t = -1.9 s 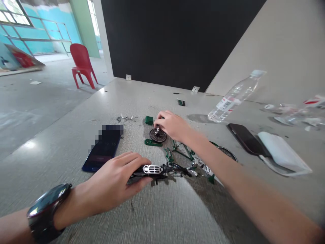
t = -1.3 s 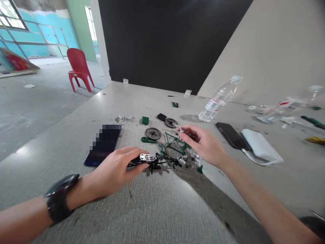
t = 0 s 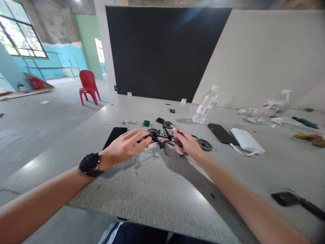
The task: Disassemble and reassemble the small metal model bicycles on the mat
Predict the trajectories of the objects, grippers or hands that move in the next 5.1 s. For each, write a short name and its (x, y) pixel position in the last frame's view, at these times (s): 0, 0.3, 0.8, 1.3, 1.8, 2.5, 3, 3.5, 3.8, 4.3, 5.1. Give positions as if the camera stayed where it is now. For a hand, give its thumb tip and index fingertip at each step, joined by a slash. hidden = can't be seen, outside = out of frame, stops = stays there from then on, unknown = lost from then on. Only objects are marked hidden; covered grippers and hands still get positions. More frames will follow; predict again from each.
black model bicycle: (160, 138) (158, 138) (157, 138) (133, 102) (147, 116) (152, 123) stops
small silver pedal crank part: (174, 129) (173, 129) (174, 127) (183, 124) (182, 124) (182, 125) (182, 125) (180, 126) (168, 135) (156, 141) (157, 152)
small black screwdriver: (178, 140) (177, 141) (178, 139) hidden hidden (188, 131) (188, 131) (187, 132) (179, 140) (184, 135) (192, 142)
left hand: (144, 144)/(151, 140) (145, 143)/(151, 141) (145, 143)/(152, 136) (130, 105)/(125, 106) (144, 116)/(137, 120) (148, 123)/(142, 124) (148, 124)/(145, 121) (149, 122)/(145, 112) (160, 145)/(159, 131) (160, 144)/(159, 145) (163, 150)/(158, 153)
right hand: (172, 130)/(172, 134) (170, 130)/(171, 135) (171, 129)/(171, 132) (179, 124)/(183, 131) (179, 125)/(180, 131) (179, 126)/(180, 132) (179, 126)/(179, 131) (178, 128)/(178, 133) (167, 139)/(168, 142) (172, 133)/(173, 135) (186, 147)/(188, 148)

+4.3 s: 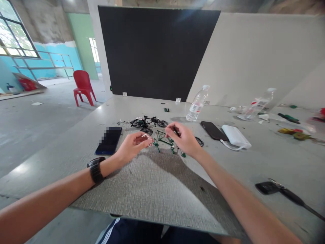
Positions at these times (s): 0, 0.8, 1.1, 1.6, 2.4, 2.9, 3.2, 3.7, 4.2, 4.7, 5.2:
small silver pedal crank part: (149, 138) (150, 149) (150, 149) (150, 149) (150, 148) (150, 149) (150, 147) (149, 144) (151, 146) stops
small black screwdriver: (176, 131) (185, 139) (185, 138) (185, 138) (178, 137) (178, 136) (179, 133) (176, 134) (166, 143) stops
left hand: (153, 141)/(152, 142) (156, 147)/(152, 150) (155, 147)/(152, 150) (155, 148)/(152, 150) (155, 148)/(152, 150) (155, 148)/(152, 150) (154, 146)/(152, 148) (153, 146)/(151, 144) (154, 147)/(151, 145) (152, 141)/(154, 145) (151, 141)/(155, 147)
right hand: (165, 131)/(166, 133) (179, 144)/(181, 145) (181, 142)/(180, 143) (180, 143)/(180, 144) (178, 140)/(178, 143) (177, 139)/(177, 142) (177, 135)/(175, 137) (165, 134)/(165, 137) (153, 147)/(155, 148) (154, 146)/(155, 146) (154, 146)/(157, 146)

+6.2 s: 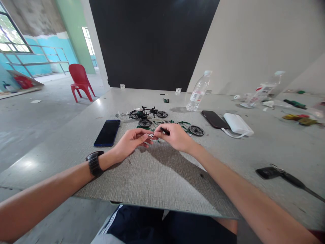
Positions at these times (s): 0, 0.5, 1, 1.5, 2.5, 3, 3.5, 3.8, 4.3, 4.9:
small silver pedal crank part: (152, 136) (153, 137) (151, 143) (152, 144) (151, 145) (151, 143) (152, 143) (152, 143) (152, 143) (151, 139)
small black screwdriver: (166, 131) (165, 132) (163, 134) (163, 133) (185, 115) (194, 116) hidden hidden hidden (184, 123)
left hand: (151, 135)/(154, 135) (151, 137)/(152, 139) (152, 144)/(154, 144) (153, 145)/(157, 146) (153, 146)/(152, 148) (155, 142)/(154, 145) (154, 143)/(153, 146) (154, 144)/(153, 146) (154, 144)/(153, 146) (153, 140)/(153, 142)
right hand: (152, 133)/(156, 137) (152, 133)/(155, 137) (150, 136)/(153, 138) (149, 136)/(152, 139) (177, 112)/(173, 121) (184, 115)/(183, 119) (186, 121)/(180, 122) (184, 124)/(181, 126) (183, 124)/(179, 125) (183, 123)/(179, 124)

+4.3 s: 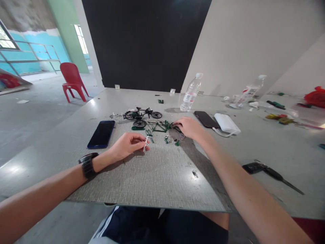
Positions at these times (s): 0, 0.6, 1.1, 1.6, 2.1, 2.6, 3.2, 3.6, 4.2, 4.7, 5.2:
small silver pedal crank part: (146, 143) (145, 140) (142, 135) stops
small black screwdriver: hidden (178, 122) (167, 126) (149, 133) stops
left hand: (149, 144)/(148, 146) (147, 140)/(147, 142) (144, 135)/(144, 135) (144, 137)/(141, 134) (144, 137)/(140, 134) (144, 136)/(140, 135) (143, 135)/(138, 134) stops
right hand: (177, 124)/(173, 125) (176, 123)/(172, 124) (160, 126)/(159, 128) (146, 133)/(145, 133) (145, 135)/(144, 135) (146, 135)/(143, 135) (150, 134)/(144, 133) (151, 132)/(143, 132) (152, 133)/(145, 132) stops

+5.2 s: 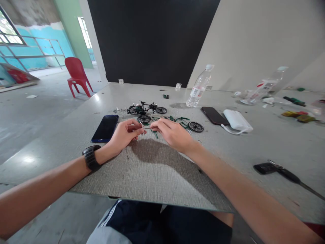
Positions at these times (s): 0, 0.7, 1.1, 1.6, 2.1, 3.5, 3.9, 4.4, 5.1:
small silver pedal crank part: (144, 129) (144, 130) (144, 132) (147, 135) (149, 127) (152, 128) (151, 128) (150, 127) (148, 125)
small black screwdriver: (153, 128) (153, 129) (154, 131) (161, 133) (164, 128) (164, 124) (164, 124) (161, 130) (167, 125)
left hand: (146, 130)/(141, 130) (146, 131)/(142, 131) (146, 134)/(141, 134) (143, 135)/(144, 140) (144, 131)/(146, 131) (149, 130)/(150, 125) (149, 131)/(151, 124) (146, 128)/(146, 125) (143, 126)/(143, 125)
right hand: (158, 129)/(151, 129) (157, 129)/(148, 129) (156, 132)/(148, 132) (154, 133)/(149, 137) (153, 127)/(152, 131) (154, 121)/(155, 129) (153, 122)/(156, 132) (153, 121)/(158, 134) (151, 129)/(155, 127)

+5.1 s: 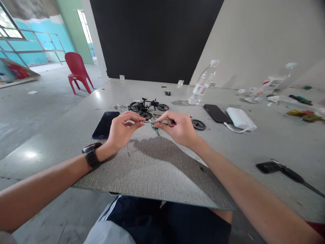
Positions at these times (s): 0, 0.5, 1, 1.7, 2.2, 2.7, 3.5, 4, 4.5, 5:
small black screwdriver: (169, 122) (170, 122) (170, 123) (159, 132) (161, 125) (160, 125) (160, 124) (165, 126) (197, 116) (184, 123)
left hand: (145, 122)/(144, 122) (144, 124)/(144, 124) (147, 124)/(146, 115) (151, 129)/(152, 125) (152, 126)/(150, 128) (152, 125)/(154, 121) (150, 125)/(151, 126) (151, 129)/(150, 130) (149, 126)/(146, 125) (149, 126)/(146, 126)
right hand: (153, 125)/(157, 124) (153, 125)/(157, 125) (153, 127)/(158, 125) (146, 137)/(150, 134) (156, 125)/(158, 127) (155, 125)/(156, 127) (154, 125)/(154, 127) (154, 127)/(155, 130) (188, 116)/(189, 119) (176, 128)/(176, 130)

